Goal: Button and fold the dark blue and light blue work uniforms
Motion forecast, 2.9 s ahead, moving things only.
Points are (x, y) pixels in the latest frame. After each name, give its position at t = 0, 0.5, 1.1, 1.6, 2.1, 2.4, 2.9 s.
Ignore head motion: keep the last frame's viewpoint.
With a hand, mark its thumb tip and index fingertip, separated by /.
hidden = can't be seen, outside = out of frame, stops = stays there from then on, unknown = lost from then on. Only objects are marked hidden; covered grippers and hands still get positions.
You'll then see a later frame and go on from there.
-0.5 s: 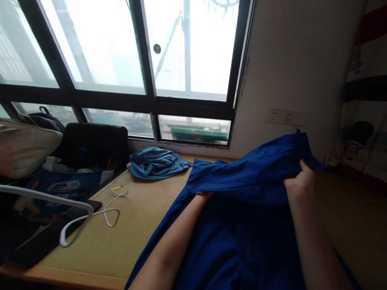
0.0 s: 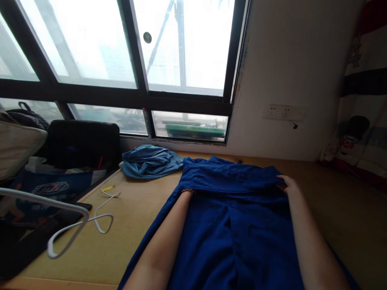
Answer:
dark blue work uniform: (233, 222) (232, 222) (232, 223) (232, 205) (234, 219) (237, 226) (237, 235)
right hand: (276, 178)/(279, 178) (259, 177)/(262, 171) (271, 179)/(278, 180) (276, 140)/(281, 137) (308, 229)/(300, 214) (318, 249)/(300, 239) (309, 289)/(291, 268)

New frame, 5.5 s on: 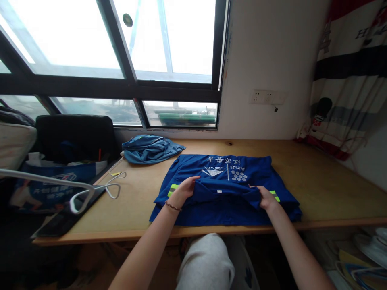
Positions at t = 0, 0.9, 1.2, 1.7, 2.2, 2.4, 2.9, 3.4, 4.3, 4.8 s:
dark blue work uniform: (225, 189) (224, 188) (224, 189) (224, 190) (226, 189) (225, 190) (227, 208) (227, 207) (225, 205) (229, 184)
left hand: (200, 177)/(204, 179) (236, 208)/(237, 196) (237, 208)/(237, 200) (211, 188)/(213, 179) (182, 205)/(188, 193) (177, 198)/(184, 193) (172, 219)/(176, 215) (173, 223)/(181, 211) (187, 219)/(194, 207) (188, 186)/(194, 183)
right hand: (251, 186)/(250, 186) (243, 179)/(243, 180) (240, 177)/(240, 179) (239, 187)/(234, 179) (267, 207)/(256, 192) (279, 201)/(264, 192) (286, 221)/(275, 212) (281, 224)/(265, 206) (260, 227)/(253, 205) (276, 189)/(263, 184)

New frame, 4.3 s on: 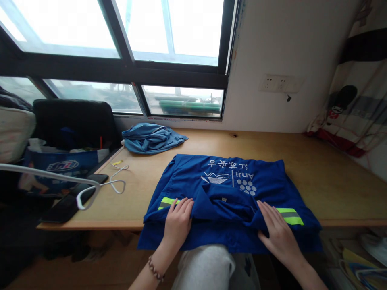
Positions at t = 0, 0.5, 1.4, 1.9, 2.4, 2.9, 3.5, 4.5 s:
dark blue work uniform: (229, 201) (234, 179) (235, 176) (236, 176) (235, 177) (235, 177) (258, 184) (301, 175)
left hand: (189, 213)/(196, 202) (190, 179)/(196, 176) (190, 188)/(196, 183) (206, 184)/(206, 183) (207, 177)/(204, 177) (224, 184)/(223, 170) (213, 174)/(216, 159) (207, 175)/(209, 171)
right hand: (265, 225)/(259, 203) (283, 186)/(269, 180) (276, 195)/(264, 184) (252, 198)/(249, 193) (249, 176)/(248, 183) (239, 182)/(234, 172) (232, 197)/(234, 178) (265, 162)/(276, 159)

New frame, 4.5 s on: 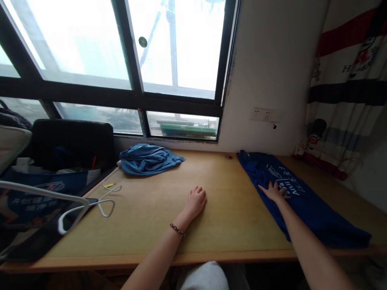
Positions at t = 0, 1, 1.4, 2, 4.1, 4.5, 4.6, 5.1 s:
dark blue work uniform: (294, 197) (277, 192) stops
light blue work uniform shirt: (149, 160) (151, 161) (161, 165) (205, 197) (198, 180) (210, 179) (211, 179) (209, 185)
left hand: (206, 198)/(207, 194) (158, 175)/(159, 174) (188, 189)/(190, 190) (194, 188)/(196, 178) (184, 182)/(181, 181) (182, 184)/(181, 184) (178, 177)/(177, 180) (184, 179)/(181, 170)
right hand: (261, 184)/(271, 181) (211, 188)/(210, 193) (216, 184)/(213, 187) (219, 188)/(221, 184) (211, 197)/(210, 194) unknown

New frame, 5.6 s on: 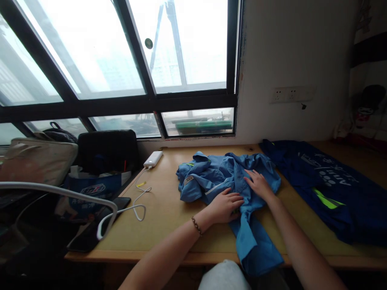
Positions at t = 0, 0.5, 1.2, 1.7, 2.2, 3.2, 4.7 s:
light blue work uniform shirt: (230, 185) (215, 204) (222, 199) (235, 208) (240, 208) (233, 234) (227, 209)
left hand: (239, 215)/(247, 202) (186, 176)/(189, 172) (191, 176)/(186, 167) (220, 190)/(210, 182) (215, 186)/(216, 181) outside (225, 172)/(226, 166)
right hand: (248, 176)/(247, 170) (218, 254)/(212, 255) (250, 201)/(256, 200) (277, 208)/(280, 197) unknown

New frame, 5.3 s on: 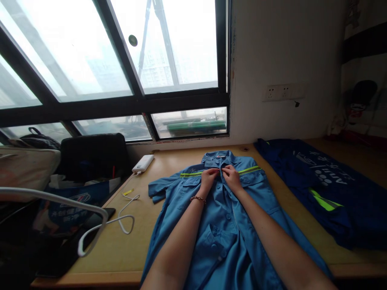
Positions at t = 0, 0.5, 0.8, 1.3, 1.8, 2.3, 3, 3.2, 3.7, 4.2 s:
left hand: (219, 172)/(220, 170) (219, 171)/(218, 172) (219, 172)/(216, 172) (218, 172)/(213, 170) (220, 173)/(216, 169) (219, 166)/(217, 163) (222, 186)/(222, 184) (222, 186)/(220, 185) (221, 185)/(219, 185) (218, 182)/(218, 181)
right hand: (223, 172)/(219, 170) (222, 174)/(219, 172) (221, 175)/(220, 174) (225, 173)/(218, 169) (227, 171)/(222, 168) (226, 189)/(225, 185) (228, 177)/(223, 175) (229, 181)/(223, 177) (228, 180)/(223, 176) (227, 183)/(223, 181)

